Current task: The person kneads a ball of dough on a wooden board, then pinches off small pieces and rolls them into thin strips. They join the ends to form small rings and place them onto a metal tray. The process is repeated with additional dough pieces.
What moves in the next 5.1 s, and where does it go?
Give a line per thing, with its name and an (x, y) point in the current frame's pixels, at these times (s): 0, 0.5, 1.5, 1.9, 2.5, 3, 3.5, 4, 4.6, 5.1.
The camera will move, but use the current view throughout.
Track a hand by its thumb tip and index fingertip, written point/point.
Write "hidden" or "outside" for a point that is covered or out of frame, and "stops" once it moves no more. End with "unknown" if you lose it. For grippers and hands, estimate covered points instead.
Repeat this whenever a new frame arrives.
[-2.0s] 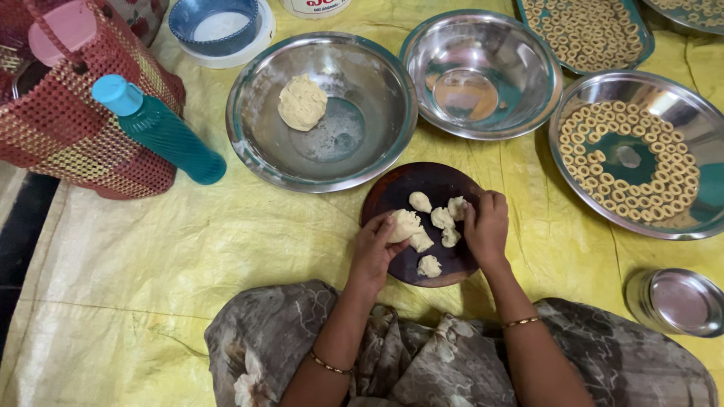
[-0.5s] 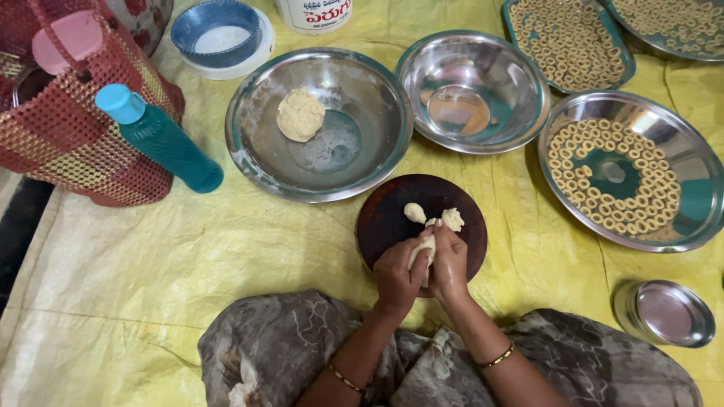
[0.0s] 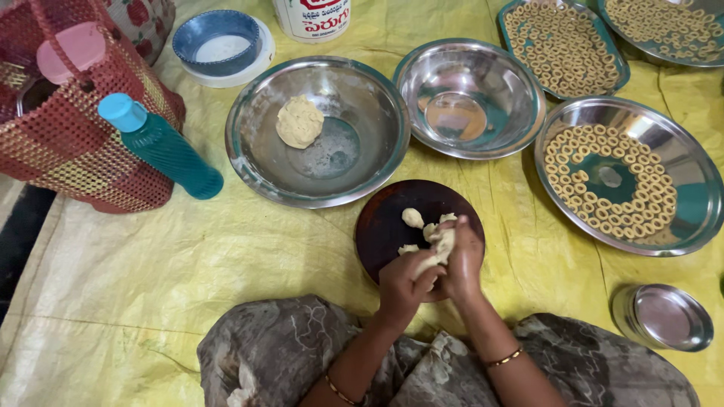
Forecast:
rough dough piece: (448, 218) (448, 218) (448, 218) (448, 218) (448, 218) (461, 220) (458, 233) (454, 237) (413, 211) (344, 140)
pale dough lump: (431, 258) (387, 257) (360, 254) (344, 224) (316, 148) stops
pale dough chunk: hidden (461, 237) (472, 234) (414, 217) (320, 162) stops
left hand: (440, 266)/(432, 251) (379, 233)/(389, 234) (331, 218)/(353, 233) (307, 217)/(334, 215) (321, 206)/(338, 198) (336, 216)/(353, 214) (344, 215)/(355, 214) (342, 214)/(354, 214) (351, 219)/(347, 214) (356, 223)/(356, 218)
right hand: (466, 218)/(444, 228) (492, 212)/(463, 224) (496, 202)/(475, 217) (427, 197)/(422, 193) (475, 202)/(473, 205) (469, 212)/(464, 207) (464, 210)/(467, 213) (448, 223)/(451, 218) (432, 180)/(415, 183) (433, 172)/(428, 170)

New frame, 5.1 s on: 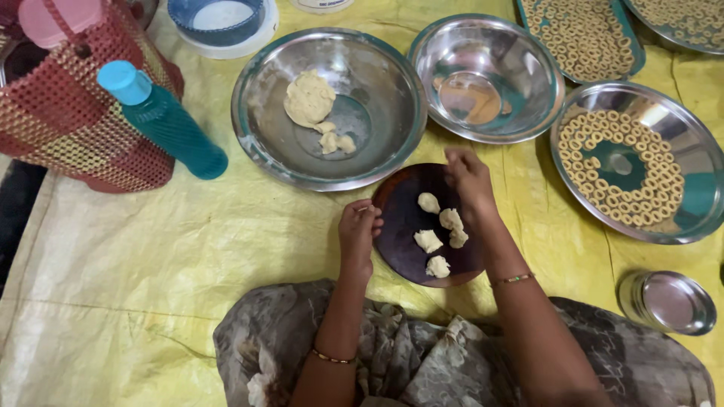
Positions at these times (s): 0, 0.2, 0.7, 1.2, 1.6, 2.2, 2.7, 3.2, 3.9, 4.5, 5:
small dough piece: (458, 237) (458, 237) (463, 238) (483, 240) (472, 238) (471, 238) (464, 229) (462, 221) (462, 214) (444, 237) (442, 236)
squarish dough piece: (428, 241) (428, 241) (428, 241) (425, 242) (386, 220) (360, 168) (354, 147) stops
pale dough chunk: (329, 142) (329, 142) (329, 142) (329, 142) (329, 142) (329, 142) (329, 140) (347, 147) (381, 160) (415, 236) (413, 230)
left hand: (370, 207)/(369, 201) (386, 212)/(382, 206) (422, 249)/(437, 232) (424, 255)/(428, 231) (364, 200)/(391, 205) (332, 153)/(345, 146) (337, 142)/(329, 127) (331, 146)/(332, 141) (370, 144)/(389, 151) (418, 218)/(417, 207) (420, 223)/(424, 217)
right hand: (451, 155)/(445, 153) (463, 196)/(463, 193) (457, 241)/(466, 222) (485, 208)/(477, 224) (465, 216)/(459, 224) (463, 216)/(458, 221) (457, 213)/(451, 217) (453, 212)/(448, 215) (450, 210)/(450, 196) (416, 253)/(419, 213) (418, 242)/(420, 219)

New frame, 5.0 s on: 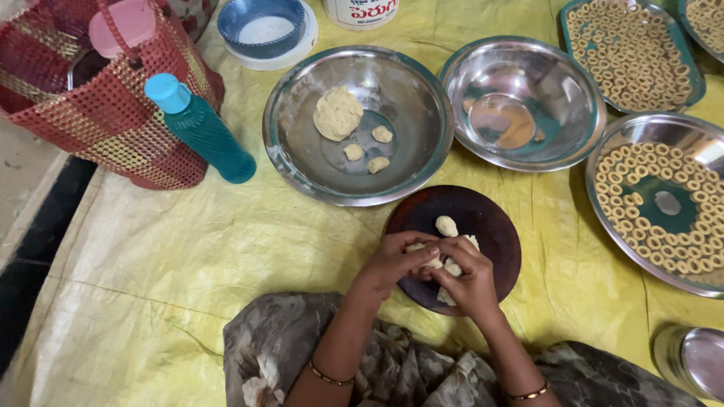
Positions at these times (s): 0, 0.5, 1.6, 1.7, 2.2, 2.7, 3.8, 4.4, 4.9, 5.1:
teardrop-shaped dough piece: (446, 226) (446, 226) (446, 226) (446, 226) (446, 226) (446, 226) (451, 226) (373, 145) stops
ragged dough piece: (471, 242) (471, 242) (471, 242) (471, 242) (471, 242) (471, 242) (492, 233) (474, 231) (454, 241) (444, 213)
small dough piece: (452, 267) (457, 252) (483, 265) (483, 262) (486, 247) (511, 259) (489, 257) (479, 247) (467, 257) (463, 257)
pale dough chunk: (427, 256) (425, 253) (387, 231) (386, 229) (351, 168) stops
left hand: (434, 249)/(440, 242) (425, 238)/(431, 238) (384, 215)/(385, 213) (383, 214)/(384, 212) (334, 193)/(333, 177) (447, 257)/(439, 236) (462, 234)/(447, 215) (399, 204)/(389, 187) (402, 245)/(398, 238) (402, 245)/(396, 236)
right hand: (430, 269)/(433, 246) (445, 249)/(447, 239) (512, 225)/(488, 253) (512, 225)/(483, 246) (503, 229)/(480, 229) (540, 227)/(517, 246) (491, 238)/(490, 225) (468, 244)/(481, 220) (455, 254)/(461, 229) (439, 222)/(450, 203)

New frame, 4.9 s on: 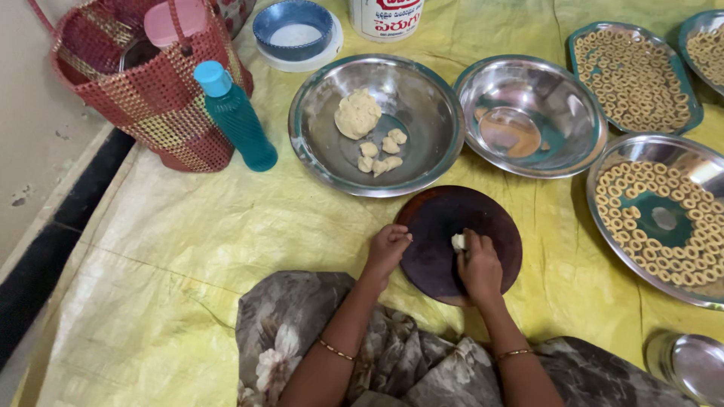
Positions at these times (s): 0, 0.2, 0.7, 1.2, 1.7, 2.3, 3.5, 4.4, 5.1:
ragged dough piece: (458, 242) (451, 215) (456, 205) (385, 154) stops
small dough piece: (469, 257) (466, 256) (458, 256) (451, 255) (451, 255) (451, 255) hidden hidden (451, 252)
left hand: (410, 238)/(407, 232) (409, 238)/(404, 231) (417, 246)/(413, 236) (421, 248)/(413, 236) (424, 255)/(417, 242) (418, 253)/(419, 240) (421, 259)/(415, 242) (412, 246)/(413, 238) (413, 236)/(421, 235)
right hand: (459, 252)/(466, 229) (446, 220)/(458, 203) (457, 209)/(474, 183) (487, 243)/(490, 230) (508, 240)/(493, 243) (486, 249)/(494, 246) (446, 209)/(481, 188) (434, 241)/(460, 212) (439, 269)/(454, 244)

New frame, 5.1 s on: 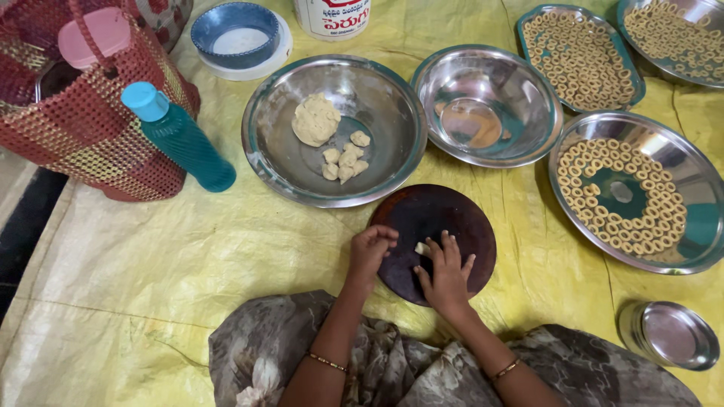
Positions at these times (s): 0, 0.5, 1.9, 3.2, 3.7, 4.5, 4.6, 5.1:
small dough piece: (428, 251) (431, 252) (436, 269) stops
left hand: (388, 240)/(395, 237) (398, 238)/(404, 241) (425, 248)/(424, 234) (362, 228)/(403, 214) (501, 307)/(489, 259) (462, 267)/(439, 226) (497, 303)/(477, 250) (488, 282)/(469, 241)
right hand: (419, 269)/(429, 241) (422, 261)/(436, 236) (449, 239)/(444, 240) (384, 294)/(387, 256) (502, 227)/(445, 214) (481, 241)/(423, 228) (498, 236)/(439, 222) (487, 243)/(438, 226)

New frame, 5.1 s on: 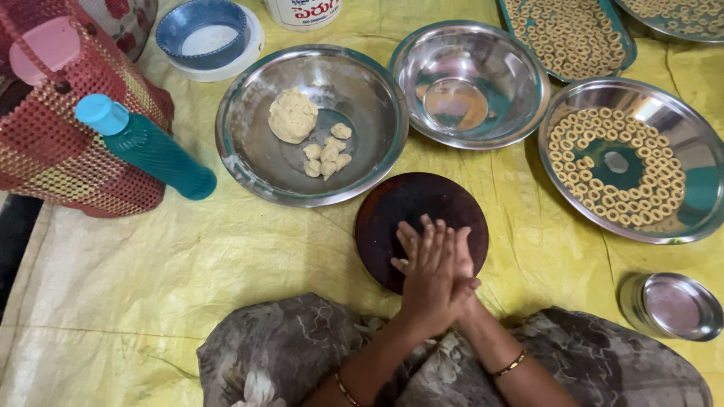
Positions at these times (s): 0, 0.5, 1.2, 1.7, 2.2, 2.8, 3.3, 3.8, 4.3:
left hand: (474, 273)/(454, 230) (488, 298)/(464, 249) (490, 302)/(477, 250) (491, 307)/(480, 254) (478, 280)/(458, 234) (371, 220)/(374, 194) (356, 214)/(387, 200) (411, 233)/(409, 219) (412, 234)/(410, 222)
right hand: (473, 230)/(424, 216) (490, 218)/(443, 204) (500, 215)/(451, 197) (498, 216)/(445, 201) (489, 218)/(426, 204) (402, 267)/(388, 239) (402, 255)/(385, 246) (461, 220)/(432, 212) (466, 227)/(447, 203)

